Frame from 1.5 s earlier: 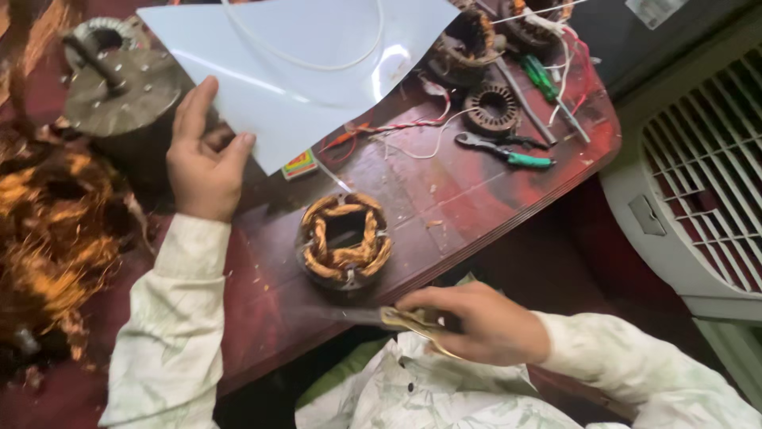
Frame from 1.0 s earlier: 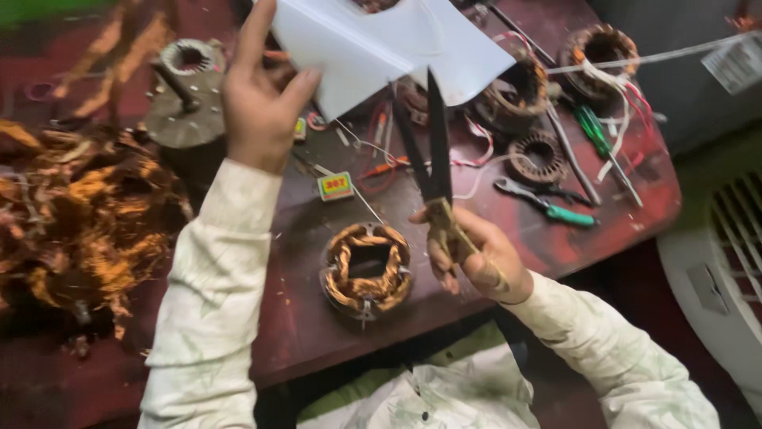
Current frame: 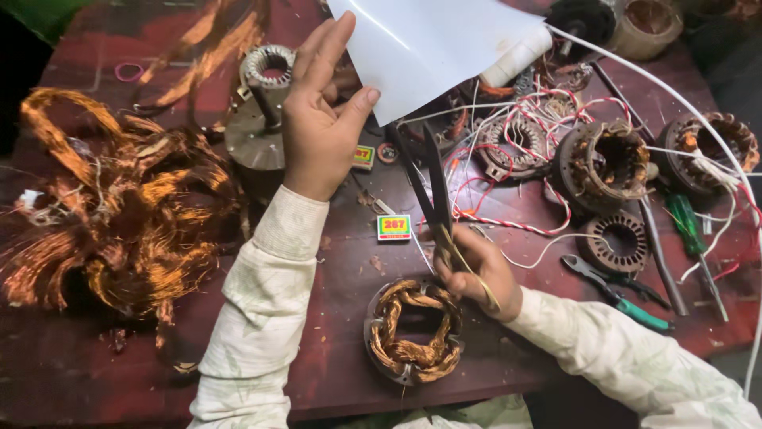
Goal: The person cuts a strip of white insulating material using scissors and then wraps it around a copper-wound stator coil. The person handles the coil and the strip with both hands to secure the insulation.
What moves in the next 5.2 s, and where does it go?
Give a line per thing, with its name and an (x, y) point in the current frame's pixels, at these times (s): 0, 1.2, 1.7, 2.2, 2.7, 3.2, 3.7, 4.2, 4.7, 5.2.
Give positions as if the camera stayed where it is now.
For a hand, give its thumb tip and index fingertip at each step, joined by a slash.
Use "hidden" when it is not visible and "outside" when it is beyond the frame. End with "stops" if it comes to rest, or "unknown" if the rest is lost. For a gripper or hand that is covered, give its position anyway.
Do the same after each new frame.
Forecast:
brass-handled scissors: (439, 220) (432, 191) (433, 192) stops
large white insulation sheet: (435, 48) (495, 84) (503, 86) (506, 85) (514, 98) (515, 99) (526, 92) (522, 90) (529, 91) (520, 98)
left hand: (374, 95)/(346, 30) (410, 153)/(399, 113) (411, 157)/(403, 105) (413, 159)/(405, 107) (422, 172)/(414, 122) (422, 171)/(412, 123) (425, 181)/(415, 133) (416, 159)/(403, 112) (418, 163)/(403, 116) (418, 165)/(405, 117)
right hand: (457, 284)/(424, 233) (428, 243)/(420, 211) (427, 242)/(423, 208) (420, 242)/(420, 208) (422, 234)/(423, 206) (420, 235)/(423, 201) (421, 222)/(424, 206) (421, 226)/(424, 204) (427, 223)/(423, 216) (421, 229)/(422, 216)

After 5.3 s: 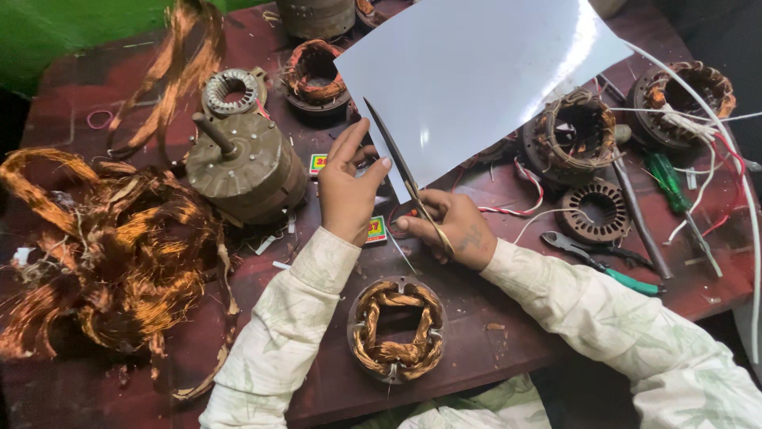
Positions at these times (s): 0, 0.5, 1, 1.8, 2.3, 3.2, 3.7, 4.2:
brass-handled scissors: (410, 186) (412, 176) (407, 179) (459, 262) (459, 337) (456, 298) (456, 285) (458, 290)
large white insulation sheet: (476, 81) (479, 77) (468, 79) (475, 146) (493, 226) (532, 205) (542, 203) (548, 202)
left hand: (389, 166)/(369, 119) (398, 171)/(378, 122) (378, 152)/(354, 106) (438, 267)/(407, 213) (438, 351)/(410, 301) (449, 327)/(428, 273) (462, 339)/(441, 283) (454, 308)/(433, 255)
right hand: (399, 225)/(402, 213) (403, 219)/(402, 197) (396, 230)/(395, 202) (463, 329)/(446, 291) (465, 409)/(442, 358) (449, 365)/(433, 308) (453, 352)/(439, 303) (442, 349)/(439, 303)

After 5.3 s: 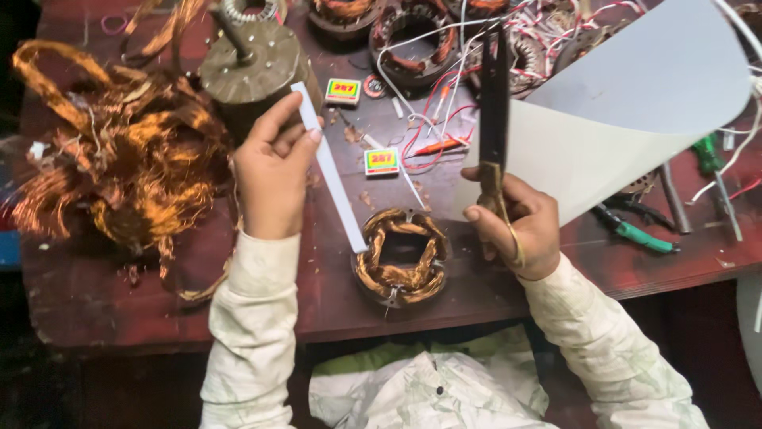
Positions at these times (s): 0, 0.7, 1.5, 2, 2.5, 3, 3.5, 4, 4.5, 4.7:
brass-handled scissors: (492, 161) (503, 159) (540, 304) (489, 240) (488, 238) (486, 241) (487, 237) (486, 228) (487, 218) (490, 215)
large white insulation sheet: (607, 131) (607, 131) (537, 78) (547, 108) (534, 109) (533, 114) (539, 111) (541, 109) (547, 110) (548, 110)
narrow white insulation strip: (330, 169) (332, 193) stops
left hand: (318, 134)/(300, 92) (441, 182)/(449, 173) (459, 162)/(456, 99) (473, 192)/(478, 130) (469, 189)/(469, 130) (469, 191)/(471, 133) (468, 190)/(473, 132) (469, 195)/(475, 134) (471, 196)/(474, 136) (473, 201)/(479, 141)
right hand: (468, 211)/(466, 174) (484, 207)/(475, 171) (532, 371)/(516, 296) (465, 306)/(469, 262) (461, 297)/(470, 245) (460, 298)/(469, 241) (453, 290)/(470, 238) (452, 273)/(470, 226) (450, 262)/(468, 216) (453, 258)/(470, 218)

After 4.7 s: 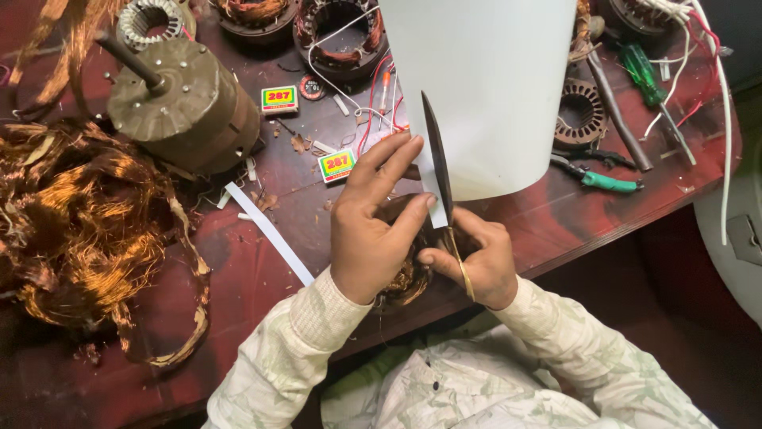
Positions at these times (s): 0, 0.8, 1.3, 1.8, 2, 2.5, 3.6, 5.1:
brass-handled scissors: (448, 205) (447, 213) (452, 207) (448, 201) (454, 205) (454, 206) (438, 210) (440, 177)
large white insulation sheet: (479, 89) (471, 98) (490, 97) (488, 99) (489, 101) (499, 106) (495, 114) (536, 111)
left hand: (426, 199)/(417, 138) (415, 180)/(402, 126) (431, 194)/(420, 139) (429, 194)/(415, 141) (434, 199)/(419, 147) (435, 205)/(423, 154) (412, 192)/(397, 133) (429, 205)/(416, 148)
right hand: (421, 257)/(429, 211) (427, 272)/(437, 230) (433, 257)/(445, 226) (428, 257)/(439, 220) (439, 264)/(442, 218) (434, 260)/(439, 217) (427, 250)/(434, 209) (425, 235)/(429, 194)

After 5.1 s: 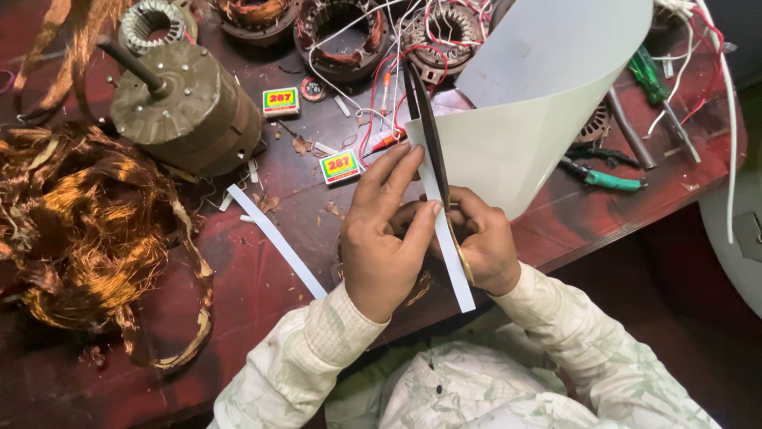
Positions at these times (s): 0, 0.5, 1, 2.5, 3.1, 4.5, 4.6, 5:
brass-handled scissors: (441, 179) (422, 160) (390, 134) (359, 122) (335, 162) stops
large white insulation sheet: (536, 113) (518, 99) (464, 89) stops
narrow white insulation strip: (443, 223) (431, 218) (372, 187) (250, 126) (143, 99) (201, 82) stops
left hand: (429, 207)/(417, 150) (416, 196)/(398, 138) (365, 170)/(331, 127) (314, 182)/(304, 189) (266, 156)/(244, 153) (276, 152)/(237, 118) (275, 151)/(234, 116) (279, 157)/(239, 119)
right hand: (426, 237)/(429, 196) (412, 219)/(415, 178) (394, 189)/(387, 153) (362, 173)/(356, 139) (356, 222)/(336, 171) (350, 217)/(337, 169) stops

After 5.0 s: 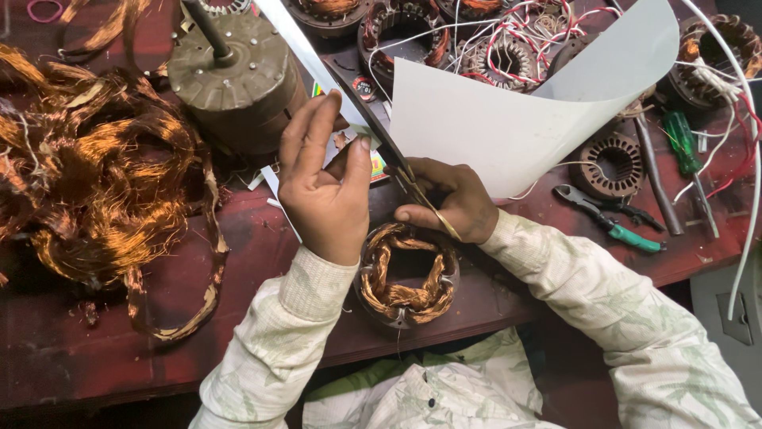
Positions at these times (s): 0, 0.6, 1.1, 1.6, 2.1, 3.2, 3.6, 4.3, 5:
brass-handled scissors: (398, 162) (399, 157) (400, 155) (402, 153) (403, 153) (409, 153) (409, 143) (454, 128) (497, 115)
narrow white insulation strip: (310, 57) (326, 68) (324, 67) (334, 66) (337, 69) (362, 74) (366, 77) (399, 76) (388, 100)
left hand: (360, 145)/(338, 101) (372, 150)/(349, 104) (374, 151)/(352, 107) (383, 159)/(364, 116) (386, 162)/(367, 118) (400, 167)/(386, 122) (402, 166)/(384, 128) (417, 158)/(414, 144) (413, 169)/(409, 153)
right hand: (400, 219)/(395, 167) (399, 217)/(394, 166) (399, 216)/(396, 166) (397, 214)/(394, 161) (399, 208)/(403, 177) (404, 204)/(403, 155) (409, 201)/(409, 157) unknown

